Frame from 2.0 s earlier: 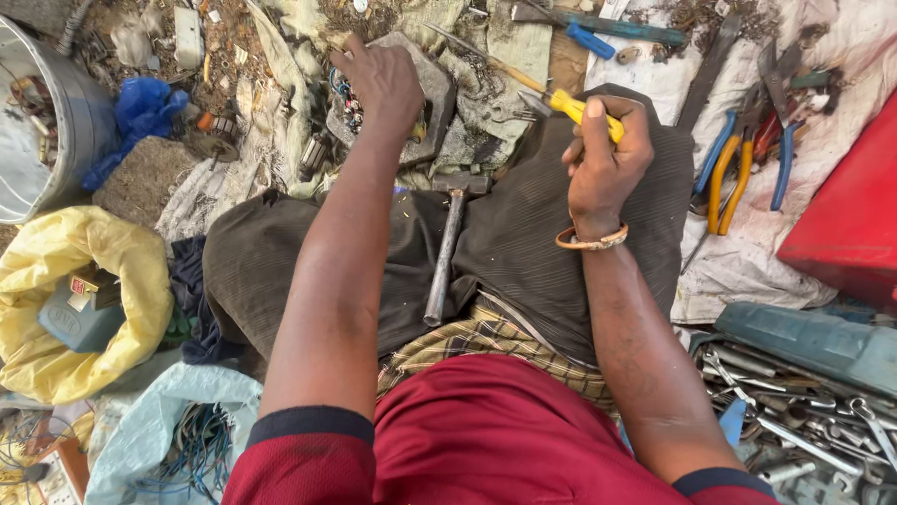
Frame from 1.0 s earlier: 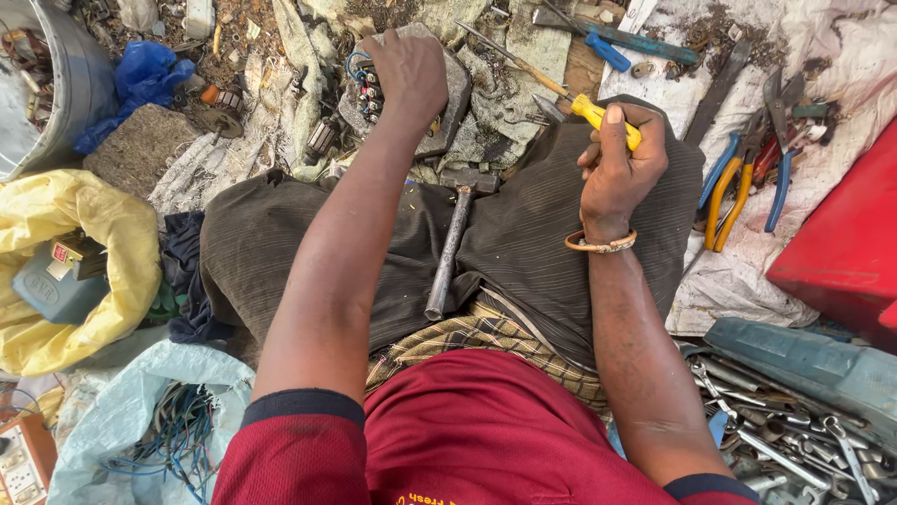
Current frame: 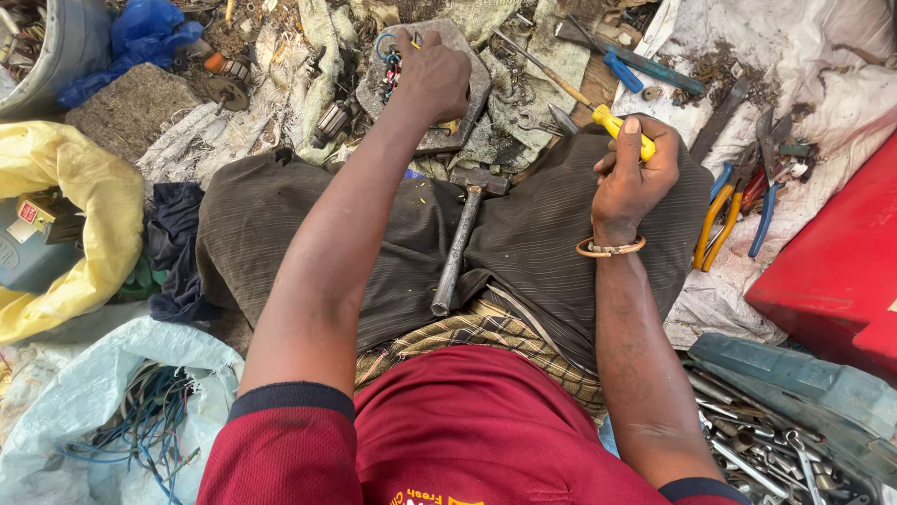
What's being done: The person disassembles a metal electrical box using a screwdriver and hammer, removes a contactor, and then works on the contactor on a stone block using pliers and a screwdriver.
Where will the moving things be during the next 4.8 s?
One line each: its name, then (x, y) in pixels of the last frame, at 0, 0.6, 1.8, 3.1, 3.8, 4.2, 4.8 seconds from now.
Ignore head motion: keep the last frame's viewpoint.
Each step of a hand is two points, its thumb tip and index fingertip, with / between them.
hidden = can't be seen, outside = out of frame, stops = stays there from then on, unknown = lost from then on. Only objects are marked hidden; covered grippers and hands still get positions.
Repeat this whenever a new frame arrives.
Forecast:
long yellow-handled screwdriver: (577, 95) (576, 94) (648, 96) (558, 125) (570, 141) (551, 156) (533, 190)
black contactor with brass bracket: (397, 74) (397, 74) (397, 74) (416, 64) (434, 75) (425, 76) (422, 82)
left hand: (443, 94)/(446, 90) (457, 82)/(457, 71) (148, 174)/(114, 174) (443, 116)/(462, 76) (472, 151)/(450, 57) (461, 138)/(442, 69) (463, 142)/(443, 110)
right hand: (636, 124)/(630, 125) (637, 123)/(630, 126) (692, 112)/(689, 110) (611, 167)/(597, 157) (618, 192)/(593, 192) (582, 203)/(575, 188) (569, 232)/(569, 216)

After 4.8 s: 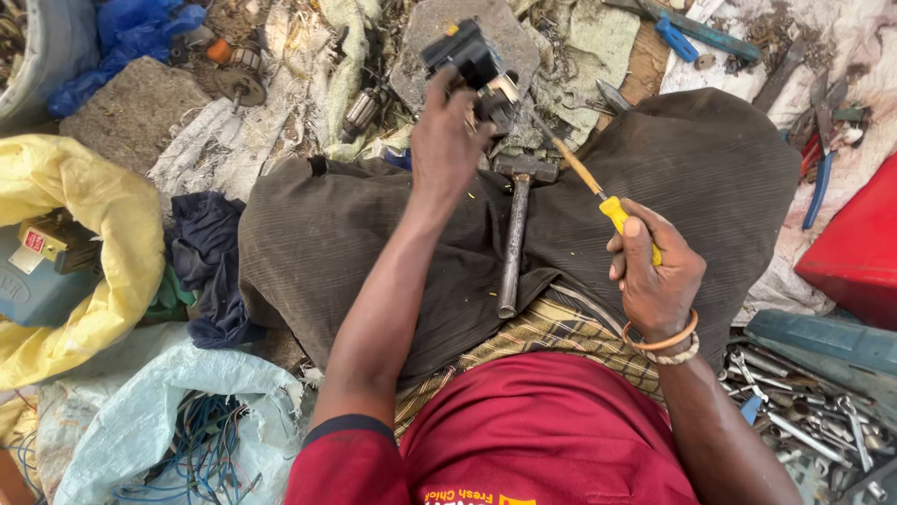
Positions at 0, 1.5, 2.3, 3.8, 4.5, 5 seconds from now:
long yellow-handled screwdriver: (586, 177) (548, 180) (544, 179) (537, 184) (529, 190) (530, 185)
black contactor with brass bracket: (469, 67) (465, 83) (468, 84) stops
left hand: (493, 126)/(471, 92) (502, 142)/(445, 66) (506, 145)/(447, 64) (506, 146)/(458, 61) (508, 150)/(460, 64) (500, 153)/(464, 67)
right hand: (631, 221)/(624, 203) (598, 201)/(580, 213) (582, 209)/(584, 196) (552, 220)/(554, 191) (548, 230)/(549, 205) (558, 205)/(549, 189)

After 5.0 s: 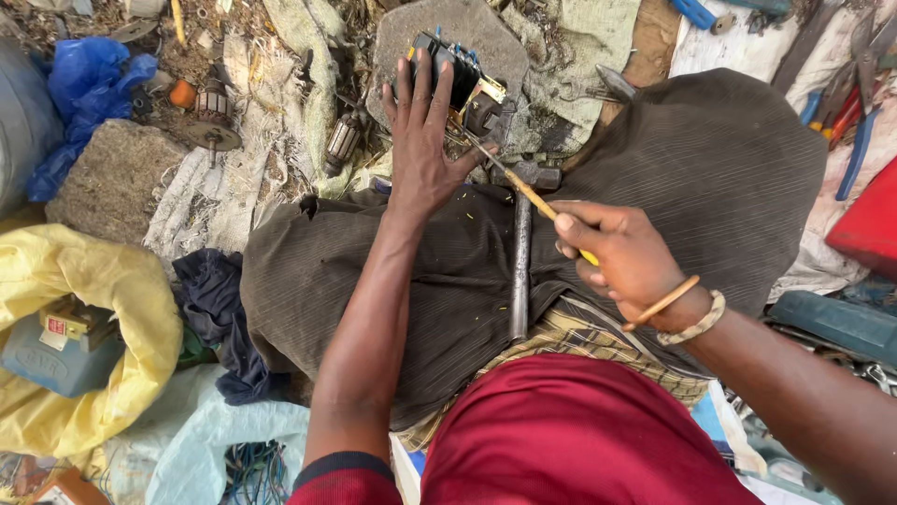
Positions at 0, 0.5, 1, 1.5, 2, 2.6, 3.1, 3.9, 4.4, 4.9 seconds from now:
long yellow-handled screwdriver: (531, 196) (544, 184) (607, 198) (548, 192) (545, 185) (550, 174) (552, 175) (557, 176) (553, 162) (745, 75)
black contactor with brass bracket: (460, 84) (449, 70) (441, 75) (457, 78) (462, 78) (462, 78) (464, 77) (468, 78) (468, 70) (445, 77)
left hand: (498, 148)/(447, 62) (486, 124)/(425, 46) (483, 133)/(416, 56) (502, 136)/(434, 58) (508, 135)/(440, 62) (508, 131)/(444, 62) (508, 131)/(446, 62) (509, 152)/(447, 65) (507, 136)/(444, 54) (490, 145)/(426, 61)
right hand: (562, 218)/(553, 197) (566, 207)/(568, 180) (629, 229)/(623, 205) (579, 231)/(577, 205) (572, 226)/(569, 197) (587, 211)/(581, 183) (588, 212)/(582, 184) (600, 183)/(584, 191) (586, 200)/(582, 168) (757, 120)/(762, 90)

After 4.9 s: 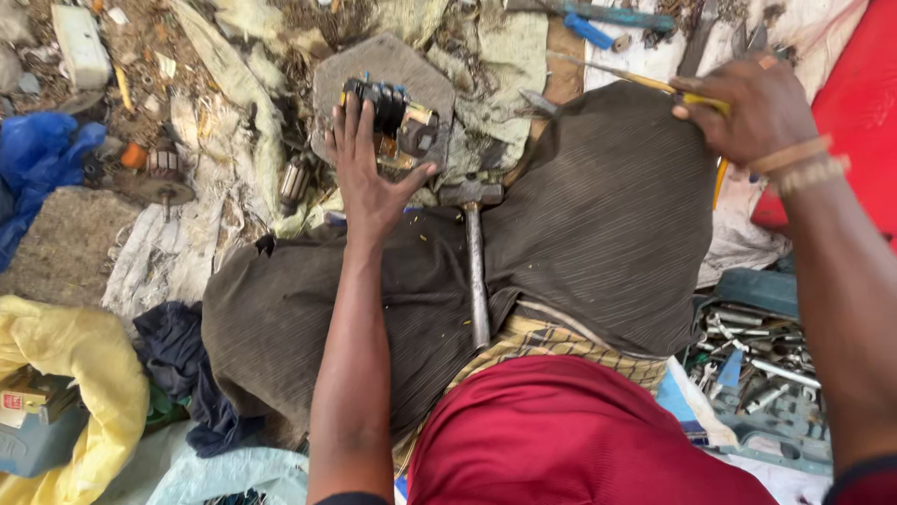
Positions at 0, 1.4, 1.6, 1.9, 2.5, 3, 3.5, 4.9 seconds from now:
long yellow-handled screwdriver: (650, 83) (565, 83) stops
blue-handled screwdriver: (575, 22) (451, 193) (453, 190) (457, 186) (459, 181) (459, 171) (463, 156) (464, 153)
black contactor with brass bracket: (388, 114) (403, 118) (402, 118) (407, 118) (410, 117) (416, 111) (408, 104) (419, 117)
left hand: (440, 170)/(368, 101) (459, 167)/(385, 105) (459, 165)/(385, 105) (461, 166)/(388, 107) (452, 170)/(389, 102) (454, 171)/(394, 98) (455, 152)/(382, 94) (431, 158)/(434, 85)
right hand: (672, 121)/(672, 94) (459, 207)/(455, 183) (459, 205)/(456, 183) (461, 196)/(459, 176) (466, 183)/(458, 175) (468, 188)/(458, 162) (473, 168)/(476, 141) (480, 158)/(500, 139)

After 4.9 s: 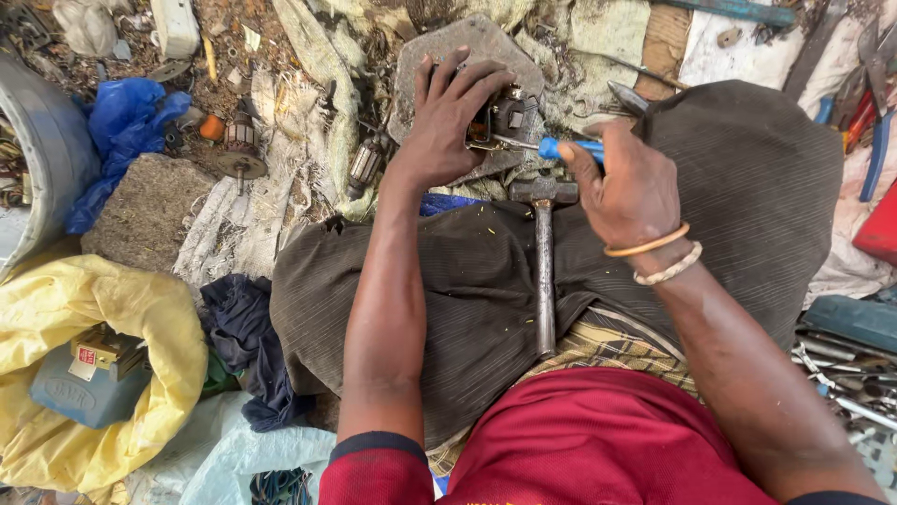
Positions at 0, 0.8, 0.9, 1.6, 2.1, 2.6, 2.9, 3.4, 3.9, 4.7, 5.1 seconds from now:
blue-handled screwdriver: (551, 147) (556, 150) (555, 151) (557, 147) (562, 140) (576, 167) (592, 166) (633, 168) (579, 130) (564, 99) (595, 163)
black contactor with brass bracket: (491, 107) (487, 105) (487, 106) (489, 103) (489, 102) (497, 104) (501, 107) (488, 109) (495, 112) (471, 96) (478, 100)
left hand: (497, 151)/(512, 73) (508, 154)/(498, 73) (503, 150)/(498, 69) (508, 150)/(505, 68) (509, 150)/(507, 71) (526, 150)/(516, 75) (529, 147)/(506, 69) (519, 157)/(525, 76) (496, 126)/(467, 65) (483, 101)/(453, 42) (505, 102)/(444, 27)
right hand: (560, 154)/(584, 135) (552, 165)/(581, 147) (552, 166)/(577, 145) (561, 157)/(579, 144) (571, 152)/(585, 138) (593, 172)/(599, 170) (622, 178)/(626, 162) (581, 151)/(606, 141) (521, 150)/(545, 120) (519, 115)/(537, 109) (591, 185)/(598, 167)

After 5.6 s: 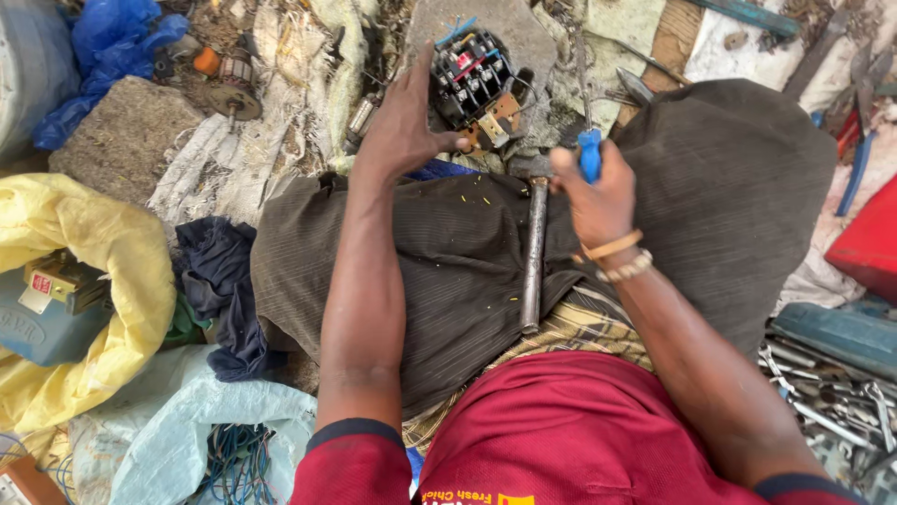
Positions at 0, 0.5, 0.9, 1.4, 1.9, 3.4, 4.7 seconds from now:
blue-handled screwdriver: (589, 137) (584, 87) (569, 70) (580, 158) (547, 169) (546, 142) (554, 122)
black contactor with brass bracket: (475, 84) (488, 62) (490, 71) (476, 68) (470, 68) (476, 65) (478, 62)
left hand: (472, 144)/(426, 44) (487, 73)/(434, 9) (515, 152)/(484, 27) (500, 136)/(446, 80) (487, 129)/(449, 96) (501, 123)/(461, 99) (505, 118)/(468, 97)
right hand: (544, 157)/(572, 156) (535, 93)/(547, 110) (542, 76)/(552, 99) (582, 179)/(594, 160) (548, 187)/(565, 169) (552, 159)/(563, 145) (563, 140)/(576, 131)

